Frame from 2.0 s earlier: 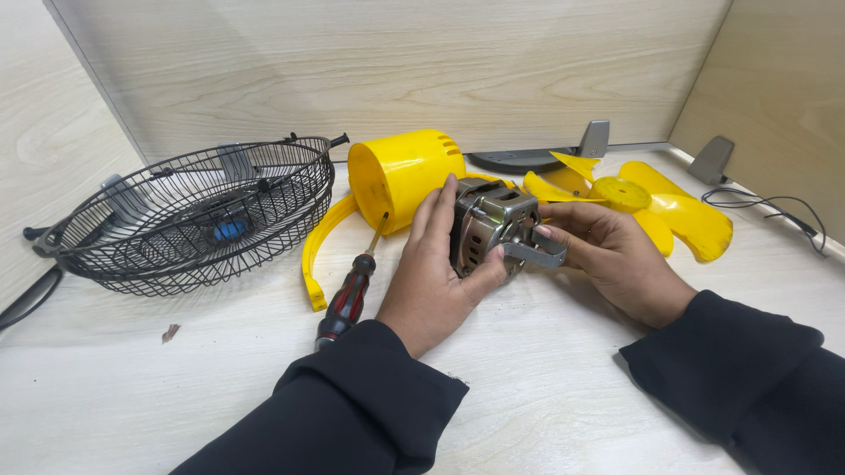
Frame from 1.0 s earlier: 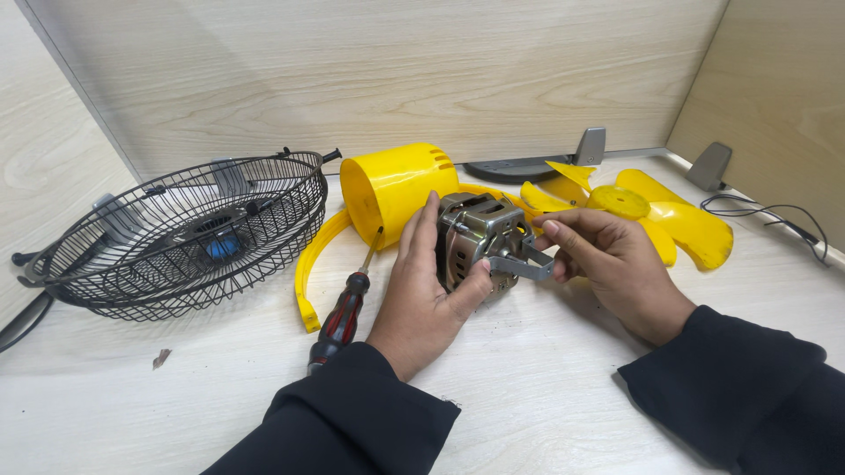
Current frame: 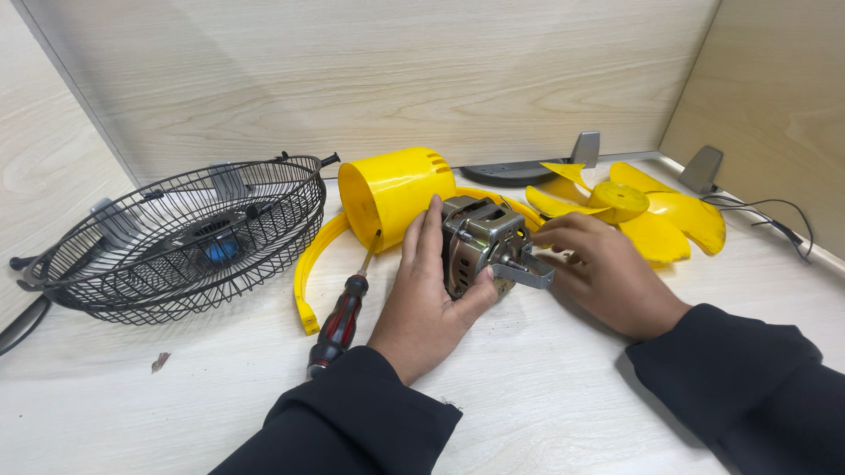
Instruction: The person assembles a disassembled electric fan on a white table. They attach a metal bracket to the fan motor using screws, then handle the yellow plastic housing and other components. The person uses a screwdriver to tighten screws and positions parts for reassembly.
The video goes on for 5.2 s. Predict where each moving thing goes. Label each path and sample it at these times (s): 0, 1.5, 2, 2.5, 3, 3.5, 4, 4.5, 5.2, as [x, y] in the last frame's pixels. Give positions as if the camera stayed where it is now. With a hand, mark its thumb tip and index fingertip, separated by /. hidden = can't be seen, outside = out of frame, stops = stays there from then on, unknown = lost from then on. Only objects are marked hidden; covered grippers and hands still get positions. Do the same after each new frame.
right hand: [551, 270]/[540, 243] [600, 224]/[597, 211] [570, 280]/[575, 255] [585, 274]/[585, 261] [592, 248]/[587, 231] [588, 255]/[584, 236] [588, 257]/[582, 240] [585, 258]/[578, 241] [581, 264]/[576, 249]

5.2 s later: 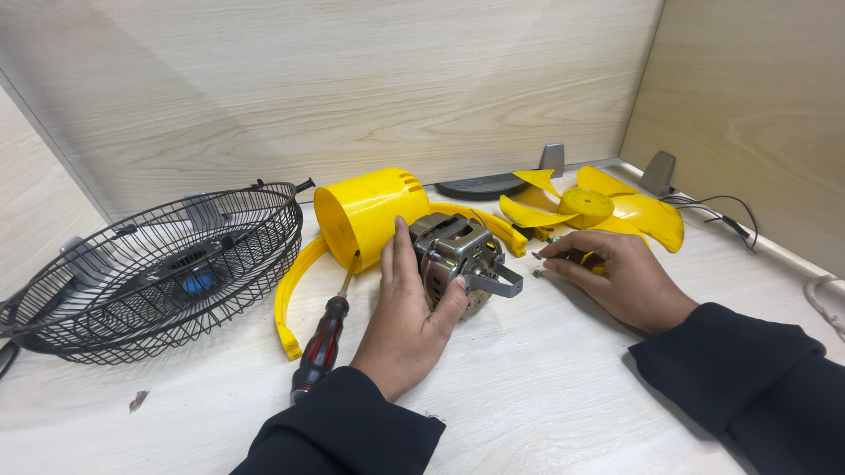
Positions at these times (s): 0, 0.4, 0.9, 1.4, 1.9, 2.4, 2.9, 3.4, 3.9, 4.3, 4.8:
right hand: [552, 272]/[547, 259] [550, 273]/[545, 260] [550, 276]/[544, 260] [548, 274]/[543, 260] [550, 270]/[544, 250] [600, 218]/[603, 205] [598, 215]/[609, 200] [613, 203]/[619, 187] [577, 221]/[564, 207] [551, 273]/[545, 260] [531, 285]/[530, 269]

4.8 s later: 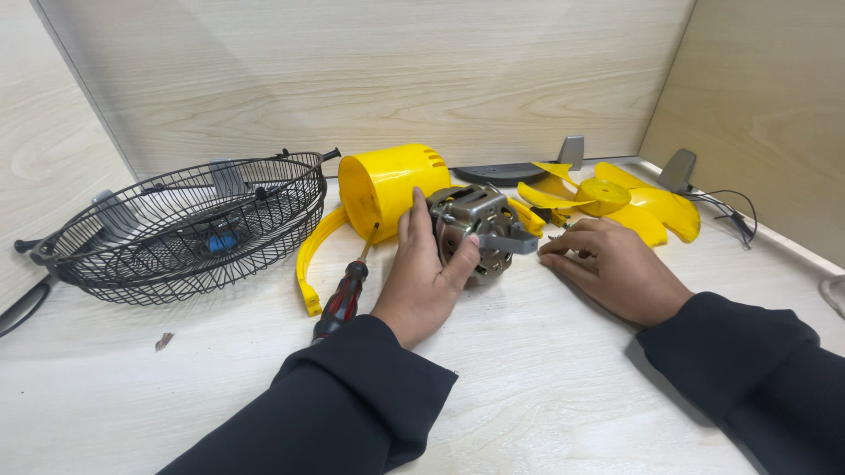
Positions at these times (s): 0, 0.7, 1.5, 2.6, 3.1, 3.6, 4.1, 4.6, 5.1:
gray metal bracket: [508, 244] [485, 219] [494, 229] [495, 231] [496, 228] [491, 224] stops
short metal screw: [546, 238] [535, 215] [526, 218] hidden hidden [550, 286] stops
left hand: [476, 243]/[414, 193] [449, 224]/[403, 196] [462, 231]/[409, 191] [463, 233]/[410, 193] [463, 233]/[413, 191] [459, 230]/[410, 194] [457, 228]/[411, 194] stops
right hand: [548, 262]/[548, 248] [555, 213]/[551, 196] [537, 223]/[561, 208] [534, 230]/[548, 213] [536, 225]/[546, 212] [539, 232]/[526, 221] outside/[428, 406] [465, 398]/[429, 354] [576, 263]/[593, 260]

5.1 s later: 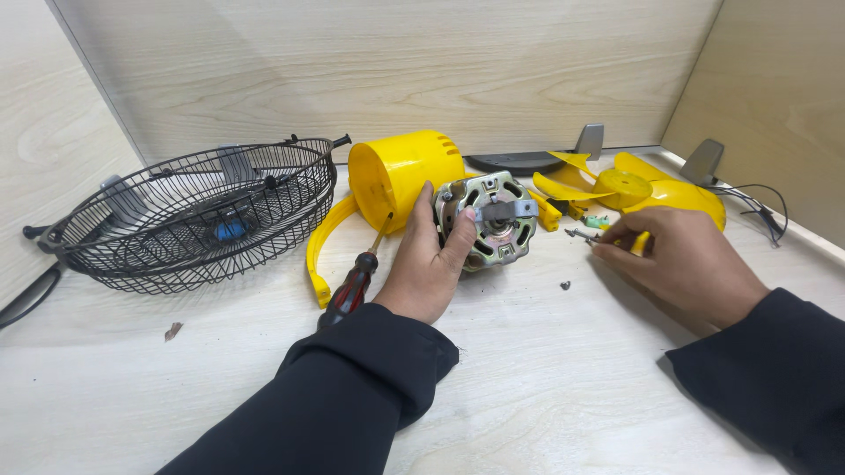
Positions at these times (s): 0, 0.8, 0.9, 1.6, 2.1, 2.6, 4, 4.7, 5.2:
right hand: [594, 256]/[612, 253] [674, 250]/[679, 251] [671, 245]/[671, 252] [572, 255]/[578, 235] [576, 255]/[572, 239] [584, 237]/[614, 214] [630, 261]/[633, 249] [612, 259]/[622, 246] [600, 256]/[618, 253]

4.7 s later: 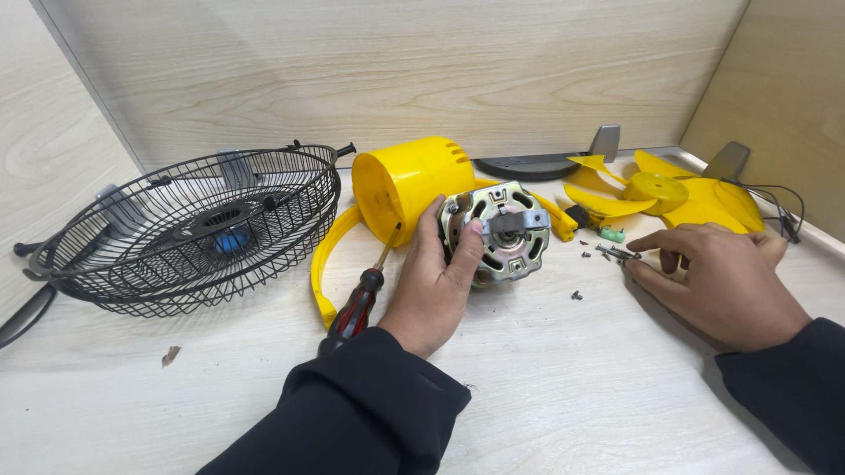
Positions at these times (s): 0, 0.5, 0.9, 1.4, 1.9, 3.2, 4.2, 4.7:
metal fan motor: [498, 235] [497, 232] [497, 232] [496, 232] [496, 232] [495, 230] [492, 230] [481, 228]
gray metal bracket: [515, 222] [514, 220] [515, 220] [515, 218] [514, 218] [513, 217] [510, 218] [498, 214]
left hand: [477, 230]/[450, 200] [478, 229]/[451, 200] [478, 230]/[450, 201] [478, 228]/[450, 201] [478, 228]/[449, 199] [477, 226]/[448, 196] [473, 226]/[447, 198] [460, 224]/[433, 196]
right hand: [632, 274]/[643, 259] [619, 270]/[638, 266] [664, 238]/[673, 237] [702, 220]/[715, 214] [709, 216]/[744, 209] [658, 267]/[658, 256] [672, 269]/[677, 257] [502, 180]/[494, 169]

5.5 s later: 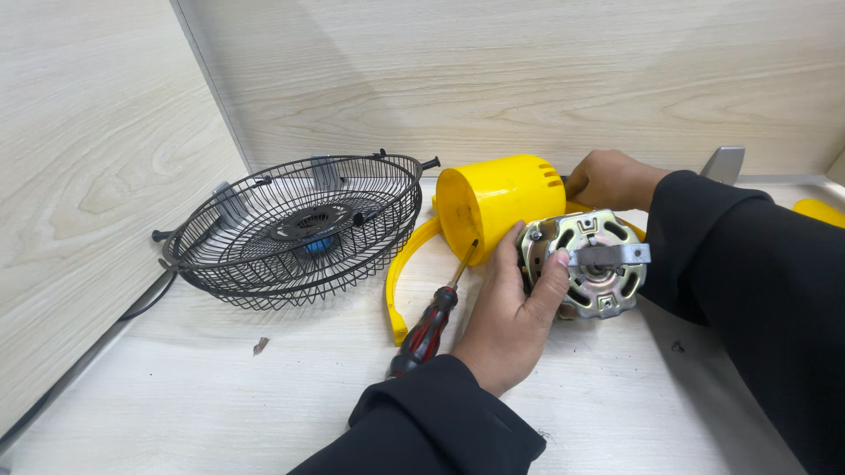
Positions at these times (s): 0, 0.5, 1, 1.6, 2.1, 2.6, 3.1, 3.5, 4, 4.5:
small dark screw: hidden [609, 161] [696, 211] [663, 259] [656, 257] [660, 255] [659, 253] hidden hidden hidden
left hand: [563, 258]/[528, 228] [566, 261]/[535, 225] [569, 261]/[538, 226] [568, 258]/[540, 226] [569, 260]/[542, 228] [578, 267]/[542, 227] [575, 266]/[537, 226] [577, 266]/[545, 225] [578, 271]/[537, 226] [571, 262]/[534, 228]
right hand: [573, 204]/[566, 196] [620, 168]/[631, 127] [715, 227]/[790, 117] [683, 271]/[688, 231] [676, 274]/[680, 243] [674, 273]/[678, 247] [679, 270]/[678, 248] [679, 266]/[668, 244] [666, 267]/[654, 242] [662, 267]/[651, 242]

